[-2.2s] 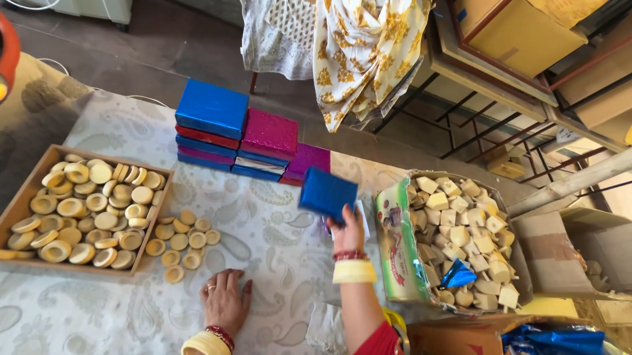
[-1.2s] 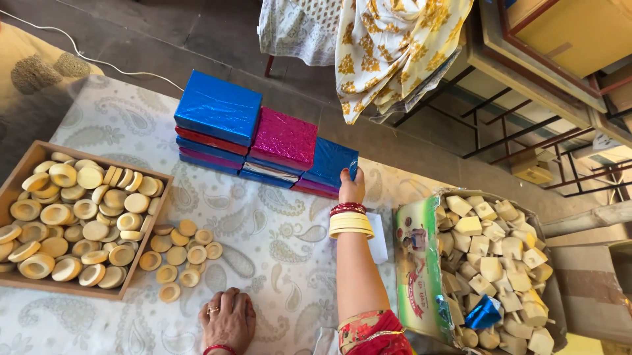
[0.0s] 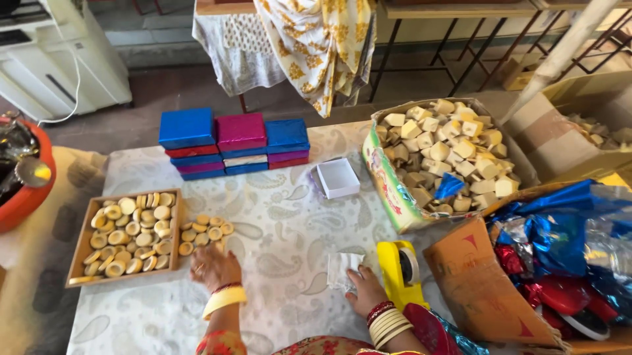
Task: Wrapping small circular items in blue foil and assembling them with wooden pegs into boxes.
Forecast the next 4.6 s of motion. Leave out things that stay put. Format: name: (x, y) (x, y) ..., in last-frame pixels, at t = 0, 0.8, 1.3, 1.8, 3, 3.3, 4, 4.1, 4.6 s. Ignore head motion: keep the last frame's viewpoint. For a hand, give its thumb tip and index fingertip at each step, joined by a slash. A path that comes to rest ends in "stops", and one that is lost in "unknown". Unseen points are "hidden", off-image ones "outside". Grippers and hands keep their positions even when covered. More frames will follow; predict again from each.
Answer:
small white cloth: (344, 270) (343, 262) (343, 262) (343, 262) (330, 266) (327, 266) (336, 254) (338, 258) (300, 280)
right hand: (347, 294)/(348, 269) (415, 156)/(425, 136) (412, 148)/(426, 130) (408, 158)/(421, 139) (355, 293)/(341, 277) (434, 298)/(422, 281) (323, 282)/(312, 263) (327, 283)/(316, 266) (310, 283)/(294, 275)

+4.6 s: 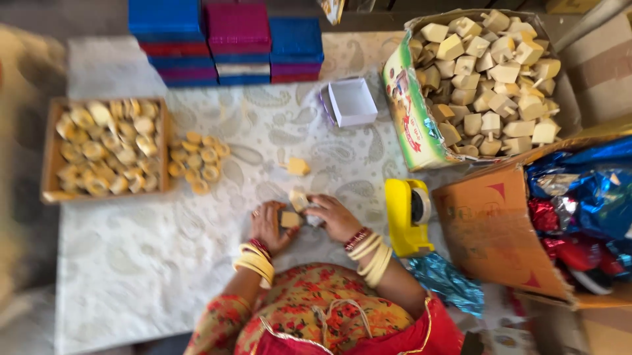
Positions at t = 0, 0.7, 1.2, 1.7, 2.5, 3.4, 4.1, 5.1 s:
small white cloth: (314, 216) (318, 226) (325, 215) (335, 222) (317, 210) (347, 194) (323, 210) (340, 200)
wooden top with peg: hidden hidden hidden (336, 227) hidden (339, 210) (318, 218) (325, 204)
left hand: (296, 226)/(281, 205) (297, 214)/(302, 214) (292, 211)/(300, 195) (329, 219)/(319, 219) (314, 200)/(320, 199) (342, 233)/(330, 198) (316, 199)/(325, 194) (320, 210)/(316, 200)
right hand: (324, 220)/(309, 211) (324, 226)/(316, 207) (326, 234)/(321, 212) (334, 195)/(320, 207) (334, 203)/(325, 194) (355, 190)/(339, 191) (327, 205)/(325, 196) (343, 193)/(337, 188)

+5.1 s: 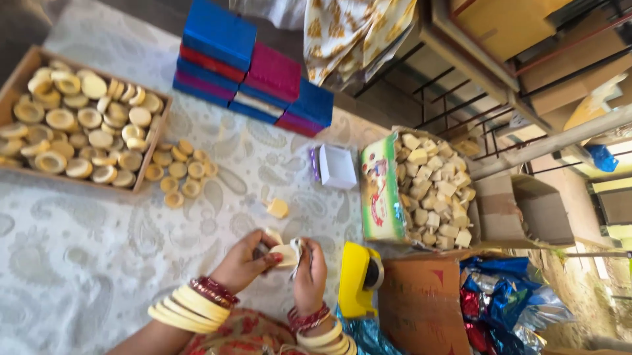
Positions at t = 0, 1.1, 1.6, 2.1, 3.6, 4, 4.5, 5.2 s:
small white cloth: (296, 255) (314, 249) (296, 255) (301, 246) (296, 249) (291, 260) (291, 240) (278, 246)
wooden top with peg: (283, 255) (278, 237) (285, 265) (298, 266) hidden (295, 267) (229, 228) (205, 231)
left hand: (278, 260)/(275, 249) (275, 247)/(273, 227) (286, 268)/(285, 232) (289, 269)/(295, 252) (282, 262)/(287, 264) (277, 275)/(275, 267) (211, 236)/(209, 234) (259, 254)/(261, 250)
right hand: (305, 249)/(299, 243) (326, 239)/(312, 232) (318, 253)/(298, 239) (315, 236)/(297, 241) (293, 259)/(290, 244) (298, 241)/(283, 248) (295, 237)/(291, 238) (287, 230)/(279, 215)

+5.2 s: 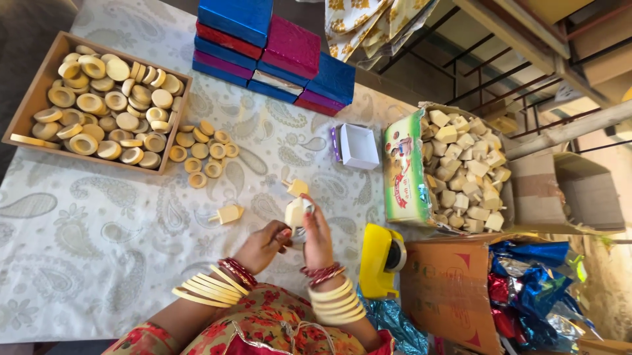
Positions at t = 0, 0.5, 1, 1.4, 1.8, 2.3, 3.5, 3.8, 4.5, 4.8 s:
small white cloth: (301, 228) (284, 219) (293, 219) (317, 218) (327, 223) (306, 225) (281, 237) (281, 215) (297, 198) (297, 219)
wooden top with peg: (297, 188) (297, 188) (297, 188) (297, 188) (297, 188) (297, 188) (297, 188) (297, 188) (293, 215) (299, 234)
wooden top with peg: (295, 212) (274, 217) (294, 228) (311, 238) (316, 242) (299, 233) (258, 211) (250, 206) (221, 190) (221, 190)
left hand: (283, 234)/(285, 230) (284, 232)/(282, 222) (290, 242)/(287, 232) (294, 233)/(295, 242) (301, 239)/(304, 250) (295, 232)/(297, 246) (275, 220)/(273, 228) (249, 201)/(239, 215) (280, 214)/(273, 200) (295, 236)/(291, 212)
right hand: (310, 212)/(302, 197) (287, 222)/(291, 209) (290, 230)/(289, 215) (329, 218)/(306, 217) (350, 233)/(325, 219) (320, 244)/(311, 205) (294, 234)/(296, 219) (288, 217)/(287, 206) (303, 205)/(295, 196) (308, 216)/(294, 220)

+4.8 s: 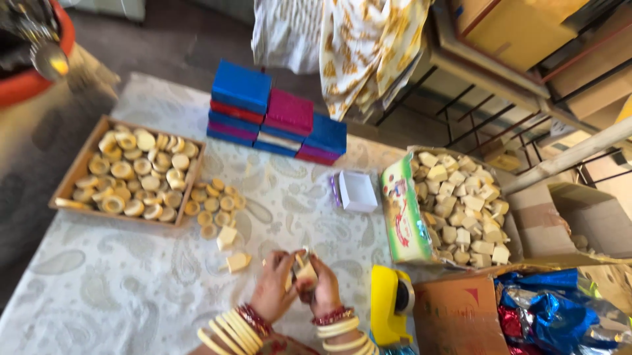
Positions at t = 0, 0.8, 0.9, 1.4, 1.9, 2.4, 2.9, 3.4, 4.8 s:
small white cloth: (304, 260) (295, 265) (297, 260) (301, 252) (294, 259) (309, 269) (308, 274) (303, 276) (288, 277)
wooden top with peg: (305, 271) (293, 275) (291, 280) (295, 258) (288, 258) (292, 270) (292, 279) (288, 281) (252, 240)
left hand: (302, 276)/(297, 253) (288, 257)/(286, 262) (285, 257)/(283, 260) (286, 267)/(283, 257) (285, 272)/(275, 241) (291, 281)/(286, 254) (289, 284)/(286, 266) (284, 292)/(286, 268) (286, 281)/(285, 293)
right hand: (315, 257)/(302, 262) (289, 275)/(294, 253) (298, 268)/(291, 256) (312, 263)/(291, 251) (302, 263)/(294, 248) (306, 275)/(303, 257) (307, 282)/(304, 257) (302, 280)/(295, 259) (293, 281)/(291, 277)

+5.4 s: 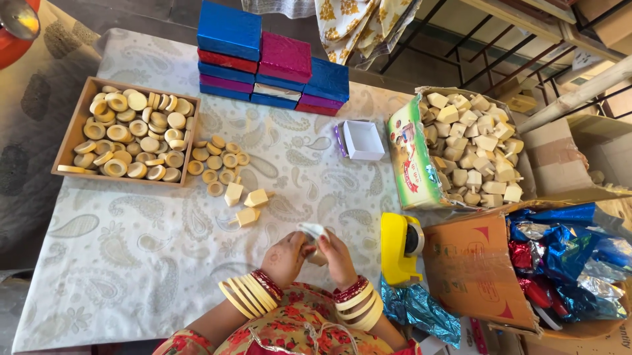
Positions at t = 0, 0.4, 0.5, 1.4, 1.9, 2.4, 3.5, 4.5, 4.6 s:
small white cloth: (312, 232) (311, 242) (310, 243) (308, 224) (286, 244) (309, 245) (301, 248) (320, 238) (301, 247)
wooden top with peg: (316, 255) (312, 260) (312, 260) (297, 237) (299, 241) (301, 244) (286, 247) (279, 244) (281, 244)
left hand: (310, 246)/(303, 243) (305, 251)/(298, 253) (302, 251)/(298, 262) (300, 245)/(287, 230) (276, 231)/(284, 229) (297, 252)/(299, 238) (287, 250)/(287, 243) (282, 244)/(271, 220) (283, 244)/(271, 217)
right hand: (327, 233)/(311, 228) (320, 240)/(308, 253) (319, 240)/(311, 247) (307, 231)/(301, 223) (295, 248)/(292, 231) (305, 244)/(303, 241) (310, 247)/(312, 246) (320, 237)/(318, 228) (298, 249)/(296, 226)

